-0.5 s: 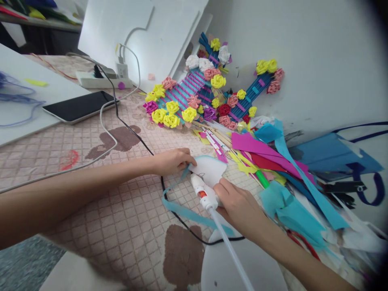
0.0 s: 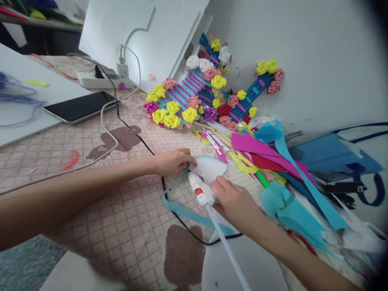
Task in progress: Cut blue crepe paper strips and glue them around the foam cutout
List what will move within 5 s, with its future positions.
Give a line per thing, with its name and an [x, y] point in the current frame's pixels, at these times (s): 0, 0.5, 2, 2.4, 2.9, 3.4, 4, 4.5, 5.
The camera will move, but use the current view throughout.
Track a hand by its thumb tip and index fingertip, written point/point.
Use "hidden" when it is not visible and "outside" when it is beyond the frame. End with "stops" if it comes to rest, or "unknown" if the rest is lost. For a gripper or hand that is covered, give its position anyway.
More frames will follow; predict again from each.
white hot glue gun: [202, 191] [207, 194] [207, 197] [207, 197] [208, 198] [203, 197] [204, 198] stops
white guitar-shaped foam cutout: [233, 251] [235, 256] [235, 265] [235, 266] [235, 269] [235, 268] [235, 269] stops
right hand: [217, 195]/[214, 196] [221, 201]/[219, 201] [221, 203]/[222, 205] [221, 205]/[223, 205] [225, 206]/[226, 209] [217, 206]/[218, 206] [224, 205]/[222, 207] [230, 210]/[225, 213] [227, 210]/[224, 211]

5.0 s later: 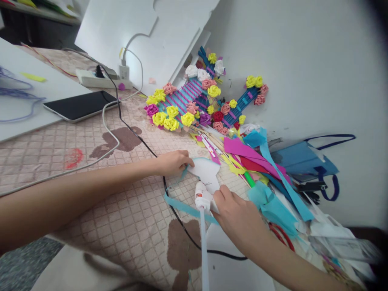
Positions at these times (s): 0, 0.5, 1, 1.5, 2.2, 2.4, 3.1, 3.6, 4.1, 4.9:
white hot glue gun: [202, 196] [201, 195] [199, 196] [223, 158] [224, 147] [214, 130] [196, 127] [194, 130] [163, 132] [168, 135]
white guitar-shaped foam cutout: [230, 252] [228, 252] [228, 252] [234, 238] stops
left hand: [182, 166]/[194, 169] [182, 166]/[194, 168] [182, 166]/[194, 168] [186, 152]/[190, 148] [227, 146]/[224, 148] [212, 132]/[214, 119] [160, 171]/[167, 175] [139, 166]/[136, 173] [150, 176]/[148, 180] [171, 159]/[180, 157]
right hand: [221, 205]/[219, 206] [218, 202]/[217, 204] [214, 204]/[214, 203] [218, 170]/[217, 170] unknown

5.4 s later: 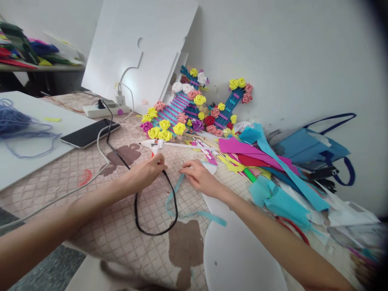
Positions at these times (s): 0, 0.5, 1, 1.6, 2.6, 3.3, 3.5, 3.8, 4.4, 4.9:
white hot glue gun: [155, 146] [153, 147] [150, 145] [147, 147] [150, 148] stops
white guitar-shaped foam cutout: [228, 233] [227, 232] [229, 236] [250, 247] [268, 261] [269, 254] [267, 252] [269, 251] [265, 256] [265, 257]
light blue crepe paper strip: [170, 212] [170, 212] [170, 212] [170, 212] [178, 212] [203, 209] [217, 197] [222, 196] [211, 187] [215, 192]
left hand: [161, 170]/[166, 171] [160, 169]/[158, 174] [162, 166]/[160, 168] [162, 164]/[158, 167] [199, 179]/[209, 179] [199, 179]/[210, 181] [198, 179]/[209, 181] [200, 180]/[212, 181] [200, 179]/[211, 181] [202, 183]/[210, 180]
right hand: [189, 175]/[179, 173] [194, 184]/[185, 187] [203, 193]/[205, 172] [222, 195]/[226, 172] [219, 202]/[220, 188] [255, 216]/[258, 222] [266, 213]/[270, 219] [247, 204]/[244, 198] [221, 197]/[215, 196] [226, 199]/[226, 201]

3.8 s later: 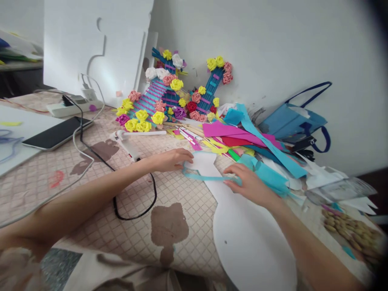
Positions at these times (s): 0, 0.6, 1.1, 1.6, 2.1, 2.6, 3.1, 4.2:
white guitar-shaped foam cutout: [239, 217] [236, 223] stops
light blue crepe paper strip: [205, 178] [194, 171] [199, 175] [196, 175] [191, 172] [192, 174] [191, 170] [191, 167]
left hand: [182, 165]/[193, 165] [182, 165]/[193, 166] [185, 168]/[192, 165] [183, 166]/[188, 167] [185, 166]/[187, 169] [185, 167]/[188, 168] [184, 166]/[186, 168] [189, 169]/[192, 165]
right hand: [226, 181]/[224, 176] [203, 178]/[198, 179] [208, 180]/[208, 181] [200, 181]/[204, 180] [194, 176]/[198, 176] [197, 175]/[200, 176] [197, 173]/[197, 175] [199, 170]/[198, 169]

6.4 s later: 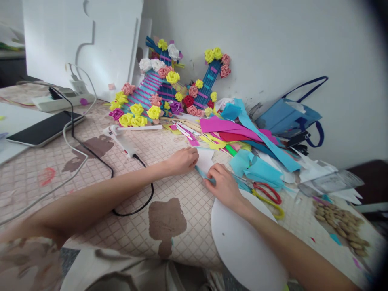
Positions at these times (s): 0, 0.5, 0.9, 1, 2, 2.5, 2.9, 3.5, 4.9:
light blue crepe paper strip: [204, 176] [205, 174] [204, 177] [204, 177] [205, 182] [206, 180] [207, 181] [208, 183] [202, 183]
left hand: [192, 163]/[194, 166] [193, 165]/[196, 164] [195, 163]/[195, 165] [195, 163]/[195, 165] [197, 167]/[196, 163] [198, 170]/[196, 163] [198, 169]/[196, 163] [197, 169]/[196, 163] [193, 164]/[197, 161]
right hand: [208, 178]/[209, 181] [209, 175]/[211, 179] [208, 179]/[211, 184] [208, 179]/[211, 184] [206, 187]/[209, 190] [211, 187]/[215, 193] [213, 189]/[215, 194] [214, 194]/[216, 198] [210, 179]/[211, 165]

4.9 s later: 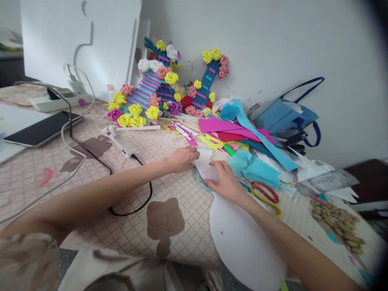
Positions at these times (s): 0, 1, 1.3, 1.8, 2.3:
white guitar-shaped foam cutout: [233, 215] [224, 204] [218, 200] [215, 201] [212, 202]
light blue crepe paper strip: [200, 183] [190, 172] [186, 170] [183, 172] [180, 173]
left hand: [192, 164]/[195, 161] [171, 156]/[171, 151] [169, 155]/[170, 150] [169, 156]/[171, 152] [172, 159]/[173, 153]
right hand: [208, 179]/[209, 165] [200, 172]/[200, 154] [196, 170]/[195, 153] [192, 170]/[191, 153] [189, 171]/[187, 153]

